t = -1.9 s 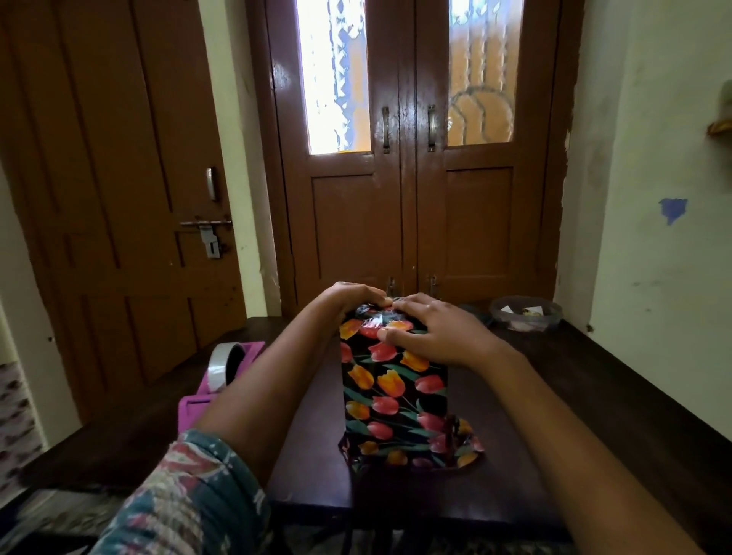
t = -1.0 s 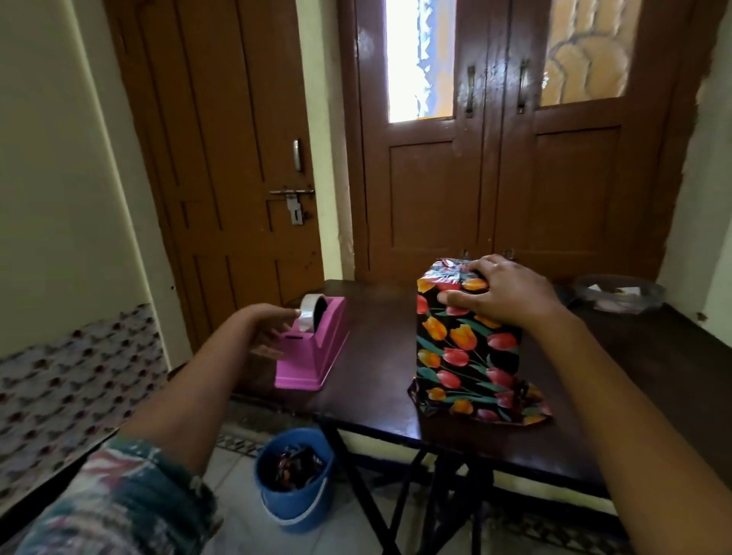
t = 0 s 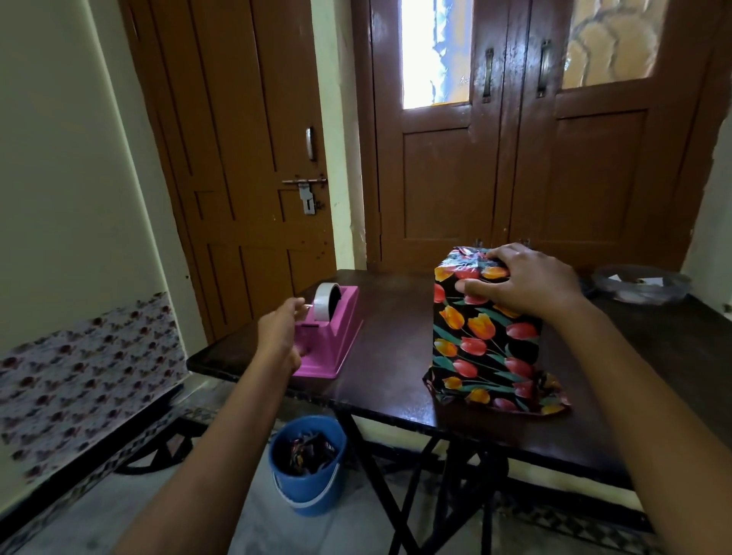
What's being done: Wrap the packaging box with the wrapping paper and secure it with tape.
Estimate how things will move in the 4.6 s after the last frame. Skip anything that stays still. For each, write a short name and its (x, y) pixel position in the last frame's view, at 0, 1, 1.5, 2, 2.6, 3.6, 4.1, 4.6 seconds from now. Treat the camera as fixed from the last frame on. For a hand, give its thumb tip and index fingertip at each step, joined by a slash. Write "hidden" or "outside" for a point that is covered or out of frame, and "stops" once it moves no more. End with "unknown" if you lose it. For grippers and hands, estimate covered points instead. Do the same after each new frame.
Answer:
box wrapped in black tulip-print paper: (486, 333) (491, 329) (483, 331) (480, 334) (480, 332) (481, 297) (496, 327) (491, 319)
piece of clear tape: hidden (319, 300) (499, 236) (486, 256) (481, 256) hidden hidden hidden
left hand: (303, 300)/(310, 306) (317, 300)/(321, 315) (499, 221)/(481, 236) (491, 252)/(467, 257) (475, 253)/(437, 278) (473, 234)/(454, 247) (461, 298)/(456, 294) (475, 278)/(465, 283)
right hand: (454, 281)/(486, 245) (475, 254)/(487, 253) (482, 260)/(515, 245) (477, 259)/(514, 242) (477, 259)/(511, 245) (508, 220)/(499, 243) (535, 305)/(535, 286) (510, 288)/(513, 293)

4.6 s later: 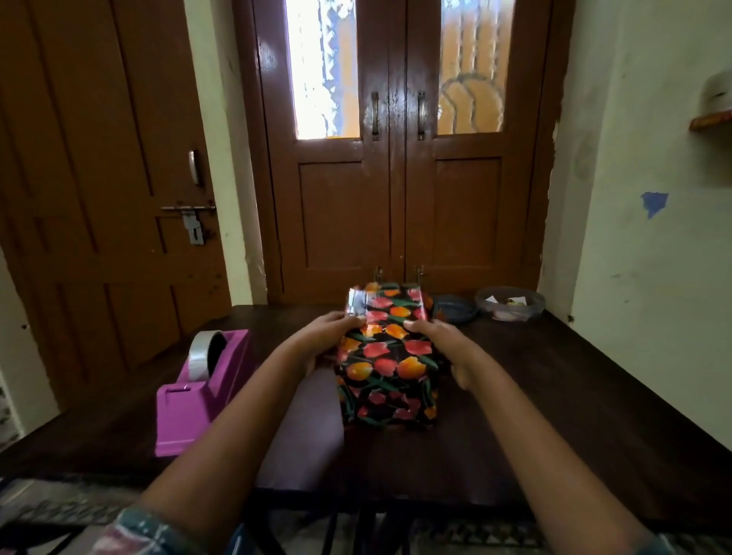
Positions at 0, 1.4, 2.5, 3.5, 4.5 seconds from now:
box wrapped in black tulip-print paper: (387, 357) (388, 365) (387, 355) (374, 342) (372, 353)
left hand: (368, 317)/(360, 321) (348, 268)/(350, 258) (393, 212)/(409, 216) (351, 247)/(357, 257) (362, 292)/(365, 289)
right hand: (401, 324)/(406, 327) (403, 356)/(415, 315) (405, 367)/(417, 307) (416, 301)/(423, 276) (399, 362)/(414, 287)

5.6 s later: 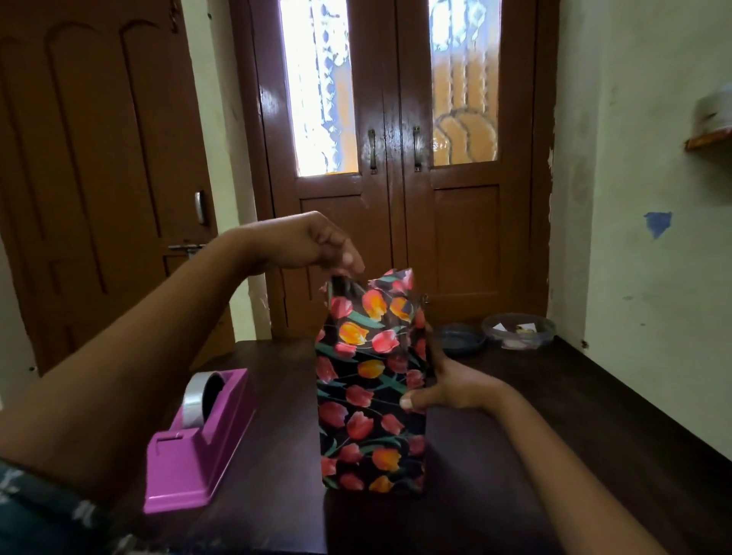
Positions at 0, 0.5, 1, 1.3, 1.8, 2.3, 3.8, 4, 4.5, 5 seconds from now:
box wrapped in black tulip-print paper: (373, 389) (369, 392) (371, 390) (374, 386) (384, 383) (372, 377) (347, 373) (371, 362) (360, 372) (362, 365)
left hand: (353, 262)/(362, 271) (398, 290)/(368, 308) (393, 282)/(386, 287) (364, 285)/(377, 276) (343, 293)/(354, 295) (368, 301)/(372, 304) (367, 284)/(365, 284) (368, 271)/(360, 265) (275, 311)/(286, 304) (299, 308)/(298, 283)
right hand: (400, 402)/(413, 319) (393, 409)/(410, 307) (394, 407)/(413, 309) (400, 403)/(406, 328) (415, 351)/(448, 310) (367, 402)/(439, 315) (331, 389)/(417, 313) (333, 378)/(434, 331) (373, 372)/(434, 334) (388, 368)/(393, 331)

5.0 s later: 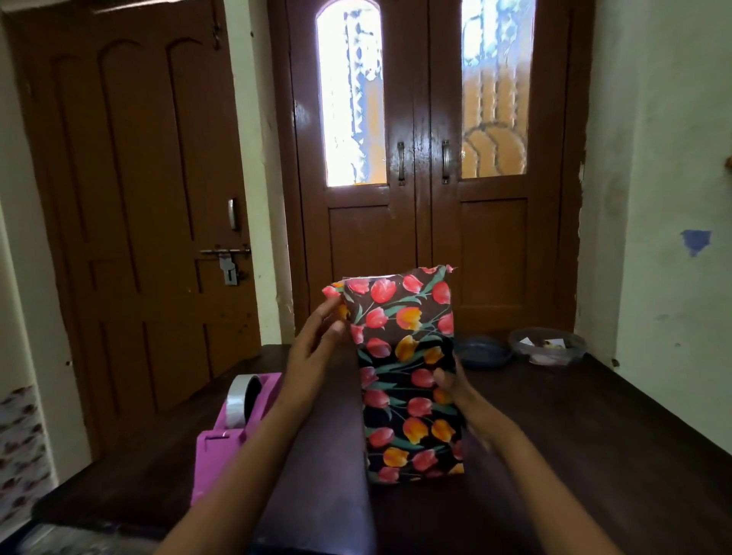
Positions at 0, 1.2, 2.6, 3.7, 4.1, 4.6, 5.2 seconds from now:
box wrapped in black tulip-print paper: (404, 375) (396, 403) (399, 408) stops
left hand: (345, 318)/(342, 293) (378, 349)/(395, 332) (388, 361)/(405, 339) (216, 394)/(206, 411) (235, 409)/(229, 428) (243, 376)/(242, 397) (225, 440)/(228, 458)
right hand: (434, 379)/(430, 343) (422, 296)/(437, 290) (409, 375)/(391, 316) (413, 362)/(397, 332) stops

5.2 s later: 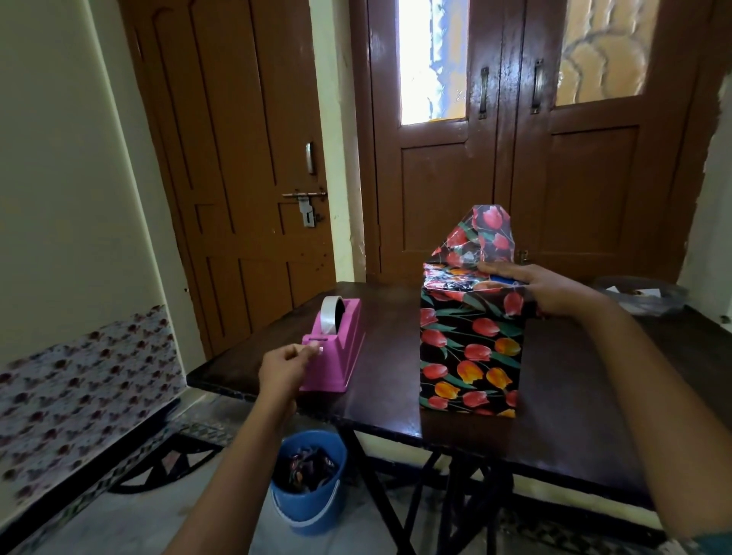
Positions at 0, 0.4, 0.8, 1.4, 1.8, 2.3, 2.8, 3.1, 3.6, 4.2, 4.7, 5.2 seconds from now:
piece of clear tape: (319, 344) (318, 350) (302, 371) (492, 260) (489, 276) (473, 282) hidden hidden hidden hidden hidden hidden
left hand: (318, 341)/(321, 355) (318, 350)/(317, 366) (306, 367)/(301, 381) (489, 252)/(478, 263) (494, 274)/(477, 274) (460, 274)/(433, 276) (450, 249)/(435, 253) (448, 268)/(456, 274) (432, 272)/(451, 279) (433, 270)/(444, 284) (440, 268)/(444, 281) (440, 268)/(442, 280)
right hand: (488, 291)/(473, 263) (490, 292)/(474, 264) (490, 290)/(473, 264) (486, 295)/(507, 230) (481, 290)/(506, 231) (482, 293)/(496, 234) (488, 296)/(498, 237) (502, 233)/(480, 233) (523, 262)/(516, 248) (483, 218)/(492, 236) (499, 231)/(515, 239) (503, 230)/(514, 237)

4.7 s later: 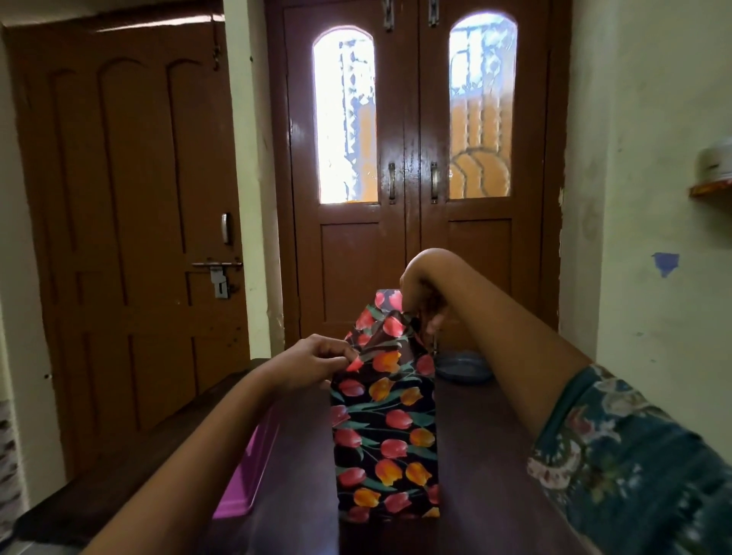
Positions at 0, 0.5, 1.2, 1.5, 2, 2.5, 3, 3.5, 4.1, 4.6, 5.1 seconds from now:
left hand: (356, 357)/(360, 373) (356, 357)/(358, 371) (357, 357)/(363, 369) (360, 358)/(365, 369) (357, 361)/(360, 372) (367, 359)/(371, 370) (364, 362)/(372, 371) (366, 361)/(372, 372) (363, 362)/(369, 374) (364, 357)/(383, 348) (362, 364)/(379, 366)
right hand: (410, 317)/(425, 325) (414, 315)/(425, 320) (425, 301)/(433, 307) (409, 299)/(424, 309) (415, 304)/(423, 302) (416, 298)/(431, 306) (427, 301)/(429, 302) (430, 292)/(434, 295) (427, 304)/(441, 307) (432, 333)/(412, 331) (402, 338)/(399, 372)

